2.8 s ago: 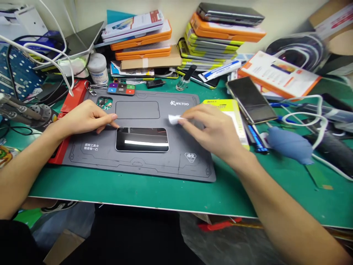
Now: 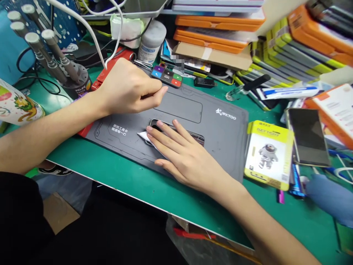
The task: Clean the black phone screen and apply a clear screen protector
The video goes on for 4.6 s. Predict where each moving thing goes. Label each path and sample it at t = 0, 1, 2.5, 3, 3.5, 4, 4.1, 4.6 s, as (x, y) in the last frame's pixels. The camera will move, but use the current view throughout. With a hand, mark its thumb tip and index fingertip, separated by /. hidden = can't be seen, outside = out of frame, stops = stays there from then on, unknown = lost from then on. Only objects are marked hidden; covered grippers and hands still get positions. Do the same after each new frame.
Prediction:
white cleaning cloth: (146, 136) (161, 122) (198, 130) (196, 127) (201, 121) (181, 110) (181, 103) (181, 130)
left hand: (163, 91)/(144, 104) (163, 87)/(144, 101) (191, 139)/(184, 121) (184, 133)/(175, 121) (176, 114)/(181, 120) (189, 110)/(178, 98) (187, 113)/(181, 94) (189, 130)/(196, 105)
right hand: (152, 164)/(142, 136) (161, 143)/(154, 119) (231, 117)/(212, 128) (192, 133)/(199, 103) (209, 120)/(223, 108) (216, 124)/(220, 116) (223, 123)/(220, 112) (174, 147)/(177, 121)

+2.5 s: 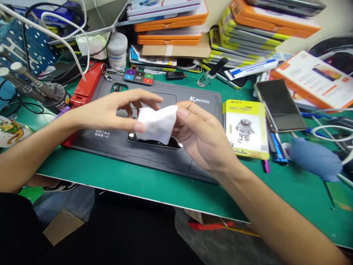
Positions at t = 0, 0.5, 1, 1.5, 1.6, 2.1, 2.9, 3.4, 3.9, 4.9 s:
white cleaning cloth: (157, 124) (159, 121) (161, 115) (141, 109) (140, 104) (144, 126) (137, 133) (130, 120) (127, 132) (135, 116)
left hand: (152, 132)/(150, 118) (151, 128)/(143, 119) (142, 113)/(147, 117) (149, 108)/(141, 99) (148, 111)/(143, 95) (150, 124)/(154, 103) (125, 90)/(135, 89) (131, 85)/(132, 92) (119, 91)/(130, 92) (126, 88)/(130, 92)
right hand: (176, 108)/(173, 119) (158, 127)/(163, 99) (172, 113)/(180, 100) (178, 115)/(177, 108) (182, 113)/(176, 104) (145, 142)/(146, 118) (141, 156)/(129, 140) (128, 162)/(125, 129) (128, 170)/(124, 134) (132, 153)/(133, 125)

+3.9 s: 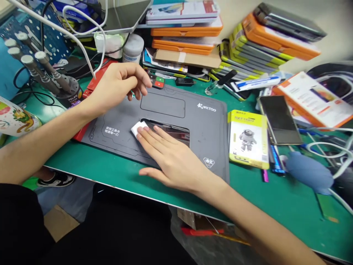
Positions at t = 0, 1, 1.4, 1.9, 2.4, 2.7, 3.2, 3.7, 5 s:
white cleaning cloth: (138, 129) (148, 114) (151, 115) (151, 124) (156, 130) (161, 132) (167, 131) (176, 122) (188, 131)
left hand: (135, 87)/(147, 89) (142, 84)/(147, 89) (140, 86)/(147, 90) (142, 85)/(148, 91) (145, 84)/(149, 91) (141, 84)/(148, 90) (149, 85)/(148, 91) (144, 84)/(149, 92) (137, 87)/(148, 92)
right hand: (137, 167)/(135, 131) (141, 150)/(143, 123) (142, 151)/(146, 123) (139, 161)/(146, 129) (140, 160)/(151, 132) (139, 161)/(156, 132) (148, 153)/(161, 131) (159, 144)/(168, 130) (166, 144)/(185, 132)

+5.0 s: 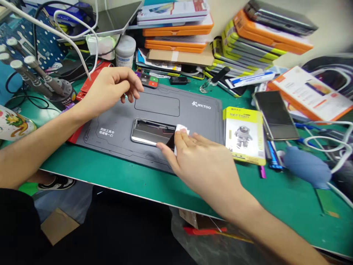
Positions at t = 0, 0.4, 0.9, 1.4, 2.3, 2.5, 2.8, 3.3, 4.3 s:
white cleaning cloth: (181, 130) (181, 136) (178, 135) (167, 123) (172, 131) (172, 121) (166, 120) (144, 126) (151, 113)
left hand: (129, 89)/(140, 93) (136, 88)/(141, 94) (141, 86)/(140, 93) (131, 86)/(139, 91) (141, 86)/(140, 93) (141, 86)/(140, 94) (135, 88)/(141, 94) (129, 90)/(141, 94) (135, 89)/(141, 95)
right hand: (160, 145)/(179, 132) (161, 151)/(178, 136) (154, 155)/(172, 134) (147, 154)/(161, 131) (149, 146)/(167, 130) (153, 142)/(168, 127) (150, 144)/(162, 126) (134, 160)/(140, 130) (147, 143)/(150, 117)

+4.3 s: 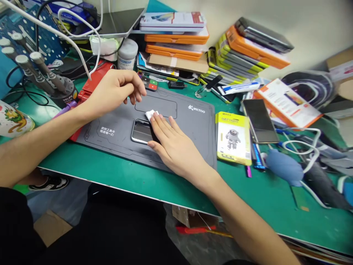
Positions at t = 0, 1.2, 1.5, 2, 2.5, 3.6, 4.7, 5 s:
white cleaning cloth: (151, 115) (169, 123) (169, 134) (134, 133) (153, 136) (139, 131) (173, 129) (176, 144)
left hand: (136, 91)/(143, 97) (142, 88)/(142, 97) (144, 92)/(143, 100) (135, 94)/(142, 99) (137, 96)/(143, 102) (131, 92)/(141, 97) (137, 105)/(148, 90) (137, 114)/(146, 89)
right hand: (146, 143)/(149, 119) (170, 156)/(171, 127) (168, 173)/(169, 141) (132, 170)/(131, 137) (152, 170)/(151, 140) (134, 170)/(136, 135) (171, 153)/(171, 130) (194, 150)/(175, 144)

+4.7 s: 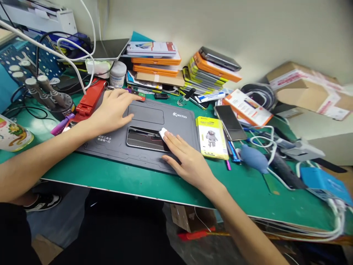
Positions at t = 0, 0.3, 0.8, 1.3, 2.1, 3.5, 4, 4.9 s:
clear screen protector: (147, 114) (147, 114) (147, 112) (154, 109) (162, 122) (164, 131) (156, 137) (153, 138)
white cleaning cloth: (163, 133) (166, 146) (187, 118) (189, 120) (193, 124) stops
left hand: (131, 115)/(140, 101) (131, 122)/(138, 101) (132, 118)/(137, 99) (136, 110)/(140, 102) (147, 107)/(140, 113) (145, 135)/(148, 119) (133, 143)/(137, 128) (133, 146)/(136, 130)
right hand: (164, 155)/(161, 134) (183, 151)/(166, 146) (179, 128)/(181, 108) (181, 129)/(182, 107) (171, 142)/(196, 111) (174, 142)/(177, 123) (167, 147)/(165, 126) (166, 150)/(162, 127)

